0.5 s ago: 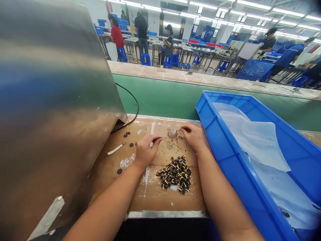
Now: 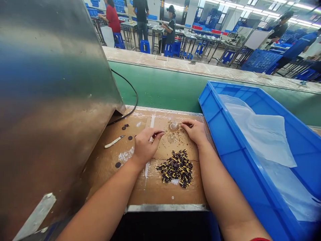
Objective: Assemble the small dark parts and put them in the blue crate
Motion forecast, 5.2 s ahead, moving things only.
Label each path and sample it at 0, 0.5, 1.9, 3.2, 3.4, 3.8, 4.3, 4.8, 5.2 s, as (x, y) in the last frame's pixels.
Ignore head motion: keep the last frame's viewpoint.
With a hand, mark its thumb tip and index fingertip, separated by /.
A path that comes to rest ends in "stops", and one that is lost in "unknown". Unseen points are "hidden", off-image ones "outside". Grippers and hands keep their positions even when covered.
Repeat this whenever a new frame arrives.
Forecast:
small black and yellow part: (182, 123) (176, 122) (175, 122) (184, 121) (186, 124) (185, 126) (188, 127) (188, 120) (183, 120)
right hand: (182, 125)/(182, 123) (178, 122)/(175, 120) (177, 122)/(175, 121) (186, 119)/(182, 121) (188, 123)/(186, 121) (187, 126)/(184, 125) (189, 128)/(186, 128) (190, 120)/(190, 119) (185, 120)/(185, 119)

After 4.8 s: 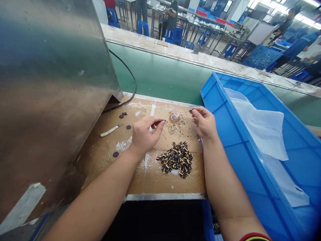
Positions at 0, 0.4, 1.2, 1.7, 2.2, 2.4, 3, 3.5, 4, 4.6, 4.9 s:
small black and yellow part: (191, 111) (187, 111) (178, 112) (180, 110) (181, 111) (179, 111) (180, 112) (179, 112) (178, 111) (184, 119) (177, 120)
right hand: (193, 111)/(194, 110) (189, 111)/(188, 109) (181, 111)/(177, 111) (184, 110)/(179, 110) (184, 111)/(179, 110) (183, 111)/(178, 111) (183, 112)/(177, 111) (183, 111)/(177, 112) (182, 112)/(176, 111) (188, 118)/(185, 115) (180, 120)/(178, 118)

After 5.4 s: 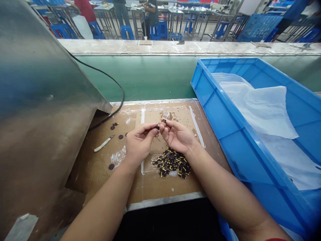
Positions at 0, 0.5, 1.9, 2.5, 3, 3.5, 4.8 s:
small dark round disc: (157, 127) (155, 126) (150, 124) (144, 122) (146, 125) (147, 125) (151, 124)
small black and yellow part: (164, 120) (162, 121) (157, 125) (155, 125) (151, 128) (151, 128) (155, 126)
left hand: (158, 130)/(157, 124) (157, 129)/(155, 124) (152, 128)/(152, 117) (145, 124)/(143, 123) (146, 126)/(144, 125) (148, 127)/(146, 126) (152, 131)/(153, 125)
right hand: (165, 121)/(164, 120) (164, 120)/(163, 121) (160, 124)/(159, 124) (158, 127)/(156, 123) (155, 132)/(152, 126) (155, 131)/(152, 126) (159, 131)/(154, 127)

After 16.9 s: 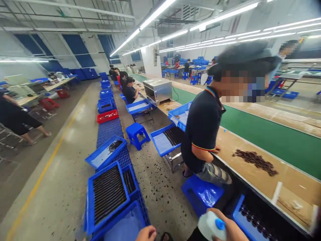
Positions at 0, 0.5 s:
left hand: (161, 227)/(159, 225) (134, 177)/(132, 169)

